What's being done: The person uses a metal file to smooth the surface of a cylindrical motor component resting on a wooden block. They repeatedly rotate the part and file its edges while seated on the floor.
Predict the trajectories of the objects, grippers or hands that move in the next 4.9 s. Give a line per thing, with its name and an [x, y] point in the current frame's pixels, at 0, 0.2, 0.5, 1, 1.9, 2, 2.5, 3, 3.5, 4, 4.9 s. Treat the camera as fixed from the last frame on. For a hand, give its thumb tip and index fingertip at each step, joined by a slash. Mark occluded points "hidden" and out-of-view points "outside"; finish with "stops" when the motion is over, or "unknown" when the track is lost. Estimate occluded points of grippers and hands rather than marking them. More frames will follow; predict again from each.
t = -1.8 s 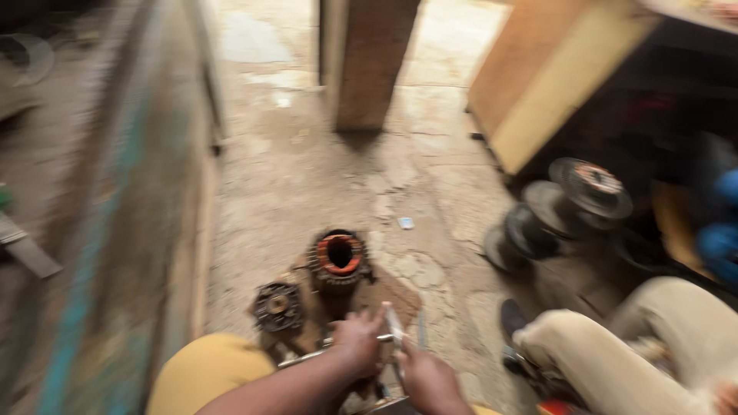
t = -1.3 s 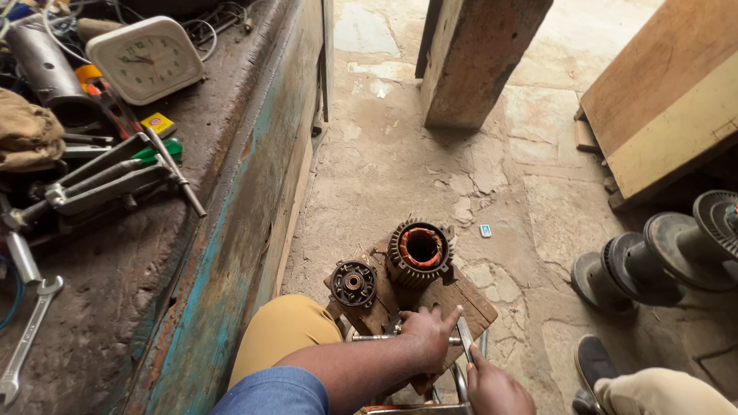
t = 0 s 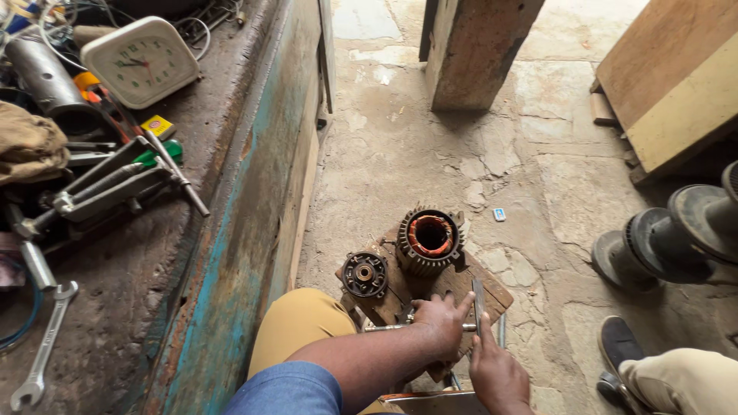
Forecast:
flat metal file: [480, 314] [483, 334] [479, 308] [479, 317] [473, 308] [474, 320] [470, 330] [464, 333] [468, 331] [464, 333] [469, 328]
left hand: [455, 363]/[468, 290] [453, 362]/[468, 289] [454, 363]/[469, 290] [455, 368]/[468, 294] [454, 367]/[467, 292] [455, 364]/[466, 292] [454, 363]/[461, 293] [456, 364]/[459, 296] [454, 363]/[460, 295] [449, 366]/[462, 297] [449, 364]/[463, 310]
right hand: [474, 341]/[486, 315] [482, 355]/[489, 329] [473, 336]/[484, 313] [476, 352]/[487, 329] [470, 335]/[480, 307] [473, 352]/[482, 325] [466, 349]/[474, 324] [463, 354]/[470, 331] [464, 350]/[474, 330] [463, 354]/[473, 334] [467, 343]/[474, 325]

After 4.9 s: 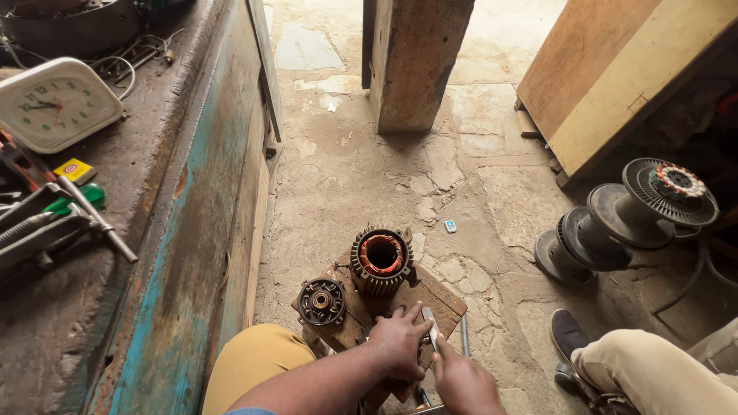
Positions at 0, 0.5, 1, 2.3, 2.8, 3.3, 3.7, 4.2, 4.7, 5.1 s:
flat metal file: [435, 337] [431, 322] [432, 329] [430, 334] [432, 344] [433, 355] [429, 331] [429, 333] [428, 344] [426, 346]
cylindrical motor rotor with steel shaft: [392, 349] [393, 345] [395, 343] [390, 338] [389, 340] [390, 338] [392, 338] [391, 340] [392, 332] [388, 332]
left hand: [417, 377]/[426, 320] [436, 352]/[429, 313] [446, 352]/[434, 312] [445, 365]/[424, 321] [421, 333]/[418, 306] [423, 355]/[425, 311] [430, 335]/[425, 310] [438, 337]/[427, 317] [431, 335]/[418, 322] [431, 336]/[416, 321]
right hand: [434, 353]/[440, 333] [435, 358]/[439, 329] [435, 357]/[443, 327] [435, 368]/[433, 336] [431, 368]/[438, 338] [438, 386]/[441, 355] [428, 360]/[437, 335] [430, 364]/[436, 342] stops

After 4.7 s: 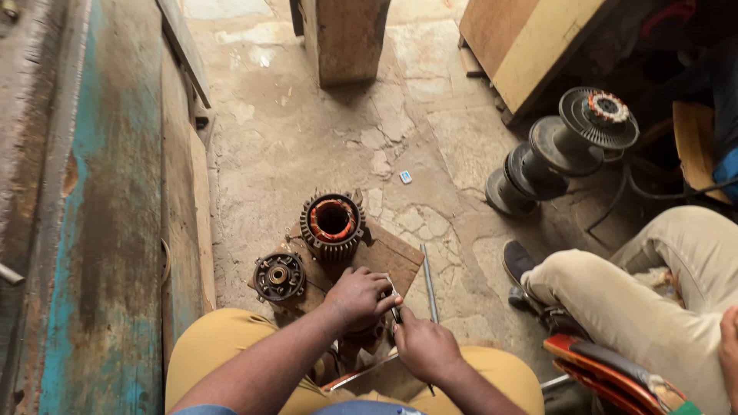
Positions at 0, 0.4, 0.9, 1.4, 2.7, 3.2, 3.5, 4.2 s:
flat metal file: [395, 311] [393, 314] [397, 311] [393, 302] [394, 286] [401, 312] [416, 326] [407, 306]
cylindrical motor rotor with steel shaft: [357, 305] [354, 307] [356, 307] [353, 306] [353, 302] [346, 305] [346, 293] [347, 294]
left hand: [396, 303]/[383, 292] [397, 304]/[382, 291] [401, 307]/[388, 294] [403, 309]/[383, 292] [398, 310]/[387, 277] [395, 301]/[376, 262] [365, 308]/[351, 275] [359, 314]/[343, 283]
right hand: [400, 330]/[405, 313] [396, 330]/[400, 314] [398, 334]/[403, 319] [398, 325]/[404, 315] [396, 317]/[402, 289] [401, 334]/[407, 307] [419, 350]/[426, 318] [411, 332]/[414, 303]

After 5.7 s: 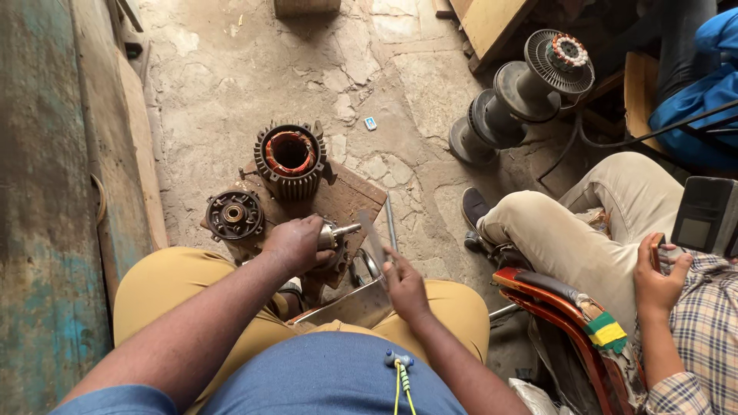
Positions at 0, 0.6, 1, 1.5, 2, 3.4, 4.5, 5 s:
flat metal file: [378, 249] [386, 254] [392, 265] [373, 252] [359, 227] [362, 239] [354, 228] [355, 226]
left hand: [332, 254]/[316, 229] [329, 259]/[324, 220] [331, 257]/[320, 214] [340, 263]/[330, 221] [335, 262]/[326, 227] stops
right hand: [387, 268]/[388, 251] [390, 274]/[395, 252] [392, 291]/[399, 268] [378, 268]/[376, 246] [363, 246]/[360, 226] [370, 253]/[368, 234] [358, 241]/[358, 219] [358, 243]/[358, 224]

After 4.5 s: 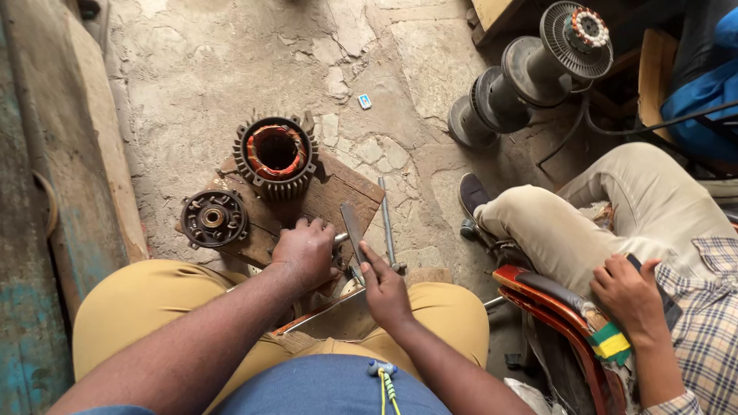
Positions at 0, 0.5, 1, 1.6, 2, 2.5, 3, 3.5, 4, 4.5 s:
flat metal file: [357, 244] [358, 239] [361, 243] [353, 232] [362, 255] [361, 257] [360, 260] [364, 272] [379, 258] [377, 253]
right hand: [362, 260]/[362, 235] [361, 259]/[362, 236] [363, 262]/[362, 237] [358, 251]/[356, 230] [365, 271]/[364, 248] [369, 280]/[367, 255] [364, 279]/[363, 257] [363, 281]/[361, 259] [375, 287]/[382, 259] [372, 281]/[380, 253]

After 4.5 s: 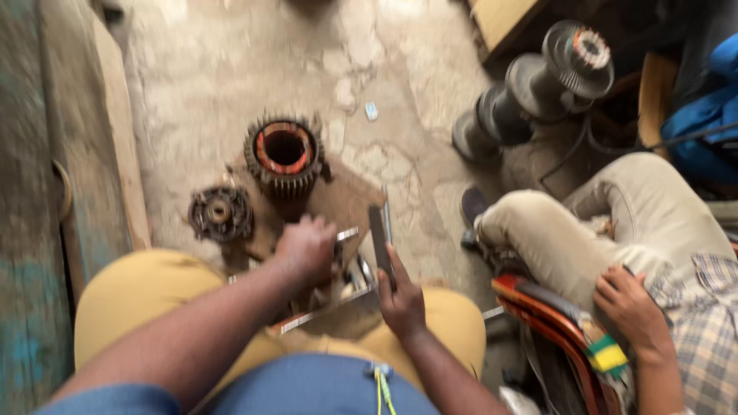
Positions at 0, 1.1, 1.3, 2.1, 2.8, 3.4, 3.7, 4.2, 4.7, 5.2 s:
flat metal file: [382, 249] [362, 251] [360, 247] [349, 217] [361, 244] [357, 242] [366, 211] [366, 261] [359, 236] [383, 249]
right hand: [377, 276]/[385, 249] [366, 277]/[366, 251] [365, 269]/[365, 245] [351, 239]/[350, 215] [365, 271]/[364, 246] [360, 268]/[363, 243] [363, 227]/[369, 207] [361, 279]/[367, 254] [356, 261]/[364, 236] [377, 266]/[385, 243]

